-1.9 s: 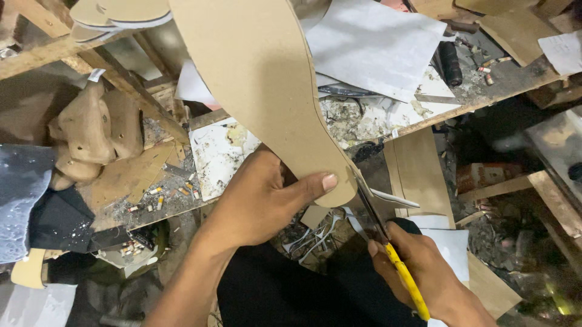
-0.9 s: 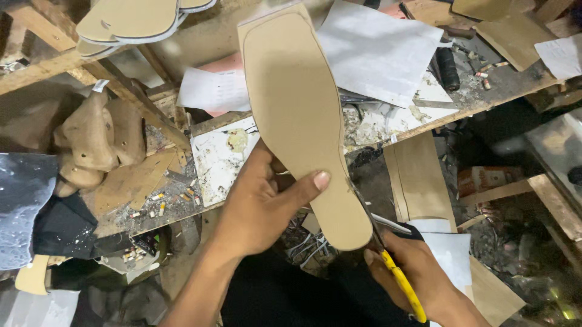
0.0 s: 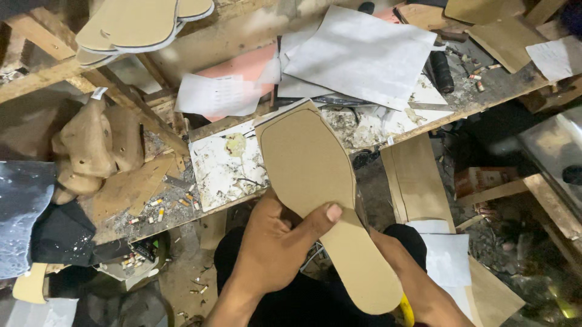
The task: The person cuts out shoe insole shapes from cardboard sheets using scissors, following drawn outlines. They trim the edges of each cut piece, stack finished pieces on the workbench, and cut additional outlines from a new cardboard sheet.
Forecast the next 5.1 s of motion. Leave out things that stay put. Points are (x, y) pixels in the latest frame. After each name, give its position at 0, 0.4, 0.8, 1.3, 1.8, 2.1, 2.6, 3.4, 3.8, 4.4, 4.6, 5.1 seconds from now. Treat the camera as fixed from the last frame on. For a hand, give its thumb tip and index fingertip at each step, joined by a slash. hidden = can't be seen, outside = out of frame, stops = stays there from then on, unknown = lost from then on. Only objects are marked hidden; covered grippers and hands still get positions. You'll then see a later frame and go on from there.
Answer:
yellow-handled scissors: (406, 309) (403, 310) (400, 312) (372, 257) (365, 258) (362, 259) (360, 255) (379, 246) (397, 255) (369, 240) (363, 242) (371, 239)
tan cardboard insole: (326, 200) (332, 209) (318, 212) (326, 229) (313, 240) (322, 253) (322, 253) (310, 267) (283, 273) (248, 191) (232, 201) (223, 206)
left hand: (336, 208)/(336, 198) (337, 207)/(326, 188) (312, 198)/(304, 185) (325, 210)/(319, 196) (306, 197)/(301, 181) (323, 212)/(321, 194) (321, 203)/(325, 191) (335, 218)/(340, 207) (329, 226)/(338, 219) (337, 212)/(314, 169) (320, 191)/(319, 183) (326, 202)/(327, 192)
right hand: (358, 248)/(340, 240) (364, 262)/(360, 251) (357, 260)/(350, 240) (359, 259)/(344, 234) (357, 265)/(353, 258) (351, 268)/(342, 247) (348, 268)/(343, 248) (366, 265)/(358, 245) (382, 270)/(398, 270) (350, 253)/(351, 247) (341, 246)/(338, 234) (344, 243)/(339, 229)

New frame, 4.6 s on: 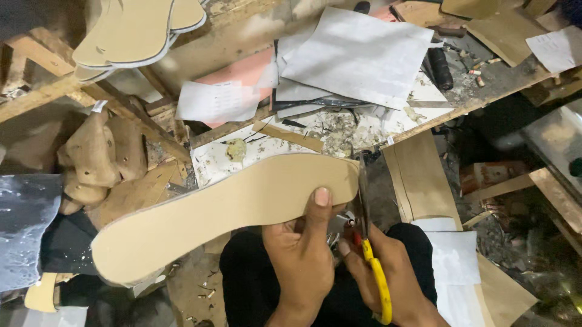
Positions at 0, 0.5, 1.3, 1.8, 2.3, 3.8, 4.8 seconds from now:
yellow-handled scissors: (366, 243) (373, 240) (379, 243) (375, 244) (386, 255) (403, 224) (365, 265)
tan cardboard insole: (232, 207) (223, 212) (229, 148) (237, 148) (303, 243) (290, 224) (226, 193)
left hand: (319, 194)/(318, 186) (325, 205)/(326, 195) (307, 193)/(305, 176) (305, 197)/(300, 177) (302, 190)/(316, 192) (271, 202)/(263, 188) (315, 234)/(296, 201)
right hand: (344, 248)/(341, 236) (347, 245)/(341, 231) (365, 258)/(365, 252) (361, 254)/(364, 248) (358, 262)/(363, 250) (418, 261)/(423, 223) (364, 297)/(373, 241)

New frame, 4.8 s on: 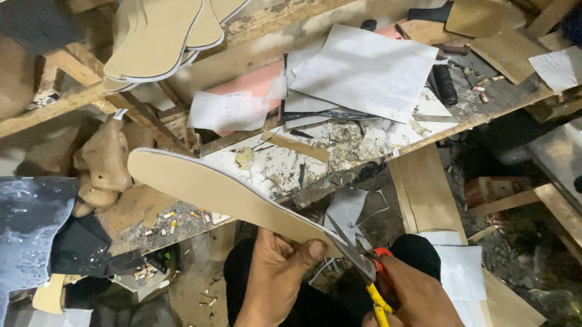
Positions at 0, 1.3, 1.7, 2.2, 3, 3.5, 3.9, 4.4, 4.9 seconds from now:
yellow-handled scissors: (369, 276) (392, 267) (408, 252) (356, 227) (423, 276) (475, 313) (496, 279) (374, 282) (360, 257)
tan cardboard insole: (235, 200) (159, 19) (159, 19) (159, 19) (159, 19) (159, 19) (159, 19) (159, 19) hidden
cardboard sheet with drawn insole outlines: (344, 214) (344, 214) (344, 214) (344, 214) (385, 229) (413, 239) (377, 210) (307, 162) (303, 145)
left hand: (321, 242)/(302, 209) (197, 63)/(179, 38) (282, 108)/(283, 92) (342, 159)/(339, 138) (345, 158)/(339, 144) (360, 230)/(361, 225) (341, 269)/(338, 240) (315, 218)/(305, 192) (310, 196)/(304, 170)
right hand: (368, 309)/(378, 252) (384, 289)/(384, 280) (398, 249)/(386, 259) (333, 220)/(336, 229) (343, 210)/(348, 206) (446, 273)/(454, 270) (472, 242)/(476, 239) (357, 259)/(346, 263) (345, 271)/(350, 269)

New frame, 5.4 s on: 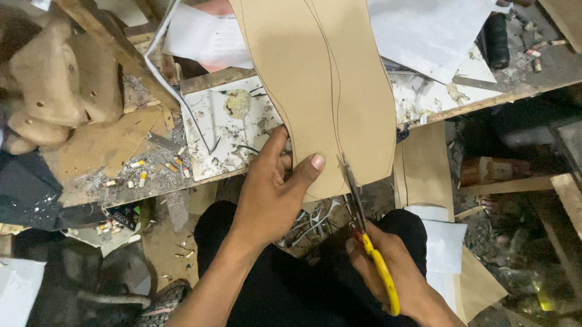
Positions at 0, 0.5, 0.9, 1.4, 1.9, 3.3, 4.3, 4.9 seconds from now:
yellow-handled scissors: (364, 236) (365, 230) (368, 228) (374, 238) (378, 247) (381, 258) (378, 234) (378, 241)
cardboard sheet with drawn insole outlines: (326, 91) (334, 100) (334, 99) (336, 113) (342, 121) (339, 150) (346, 186) (342, 187)
left hand: (321, 158)/(316, 127) (331, 173)/(326, 144) (333, 175)/(328, 149) (343, 176)/(340, 154) (347, 184)/(343, 166) (342, 171)/(335, 159) (348, 188)/(338, 167) (328, 170)/(322, 147)
right hand: (350, 253)/(351, 248) (349, 241)/(352, 239) (355, 241)/(356, 235) (351, 249)/(350, 240) (354, 246)/(347, 218) (353, 247)/(346, 218) (369, 245)/(355, 222) (364, 249)/(370, 242)

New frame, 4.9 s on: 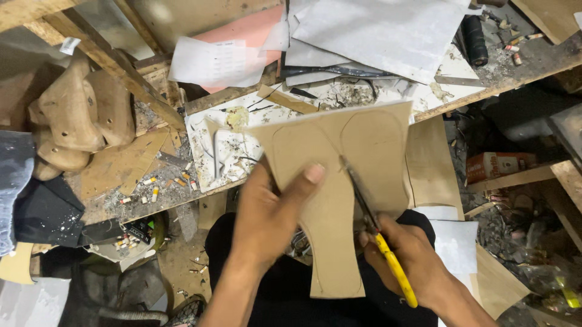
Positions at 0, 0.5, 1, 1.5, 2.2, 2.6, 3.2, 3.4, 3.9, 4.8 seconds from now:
yellow-handled scissors: (378, 238) (382, 238) (383, 237) (396, 236) (428, 237) (396, 234) (378, 229) (382, 220) (383, 227) (398, 236)
cardboard sheet with drawn insole outlines: (335, 186) (344, 211) (335, 229) (332, 243) (308, 246) (308, 222) (270, 179) (268, 186) (259, 193) (244, 149)
left hand: (317, 169)/(313, 149) (331, 178)/(333, 172) (338, 187)/(340, 185) (353, 203)/(351, 201) (351, 209)/(303, 213) (288, 156)/(326, 136) (334, 166)/(326, 142) (342, 172)/(334, 148) (336, 179)/(332, 156) (337, 178)/(336, 161)
right hand: (366, 247)/(370, 240) (365, 252)/(352, 219) (366, 248)/(365, 234) (381, 251)/(380, 240) (423, 250)/(434, 250) (375, 245)/(389, 245) (357, 236)/(346, 229) (357, 227)/(347, 224) (359, 229)/(358, 234) (374, 243)/(375, 235)

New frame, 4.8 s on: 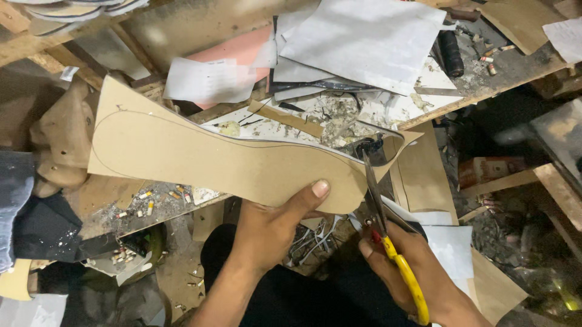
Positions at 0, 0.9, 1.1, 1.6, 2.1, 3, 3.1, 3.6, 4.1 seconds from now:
yellow-handled scissors: (386, 242) (386, 250) (384, 249) (382, 248) (387, 250) (377, 244) (380, 249) (395, 273) (361, 199)
cardboard sheet with drawn insole outlines: (232, 162) (250, 133) (267, 142) (278, 149) (294, 160) (321, 189) (322, 189) (333, 216) (339, 221)
left hand: (319, 187)/(320, 171) (315, 181)/(311, 169) (326, 190)/(321, 178) (330, 198)/(326, 184) (329, 211)/(327, 188) (329, 196)/(332, 186) (331, 194)/(334, 184) (322, 185)/(327, 179) (324, 188)/(330, 186)
right hand: (362, 249)/(364, 242) (370, 261)/(382, 254) (369, 261)/(374, 249) (367, 262)/(373, 255) (369, 258)/(374, 249) (363, 259)/(346, 227) (360, 256)/(345, 226) (349, 261)/(336, 222) (357, 255)/(348, 216)

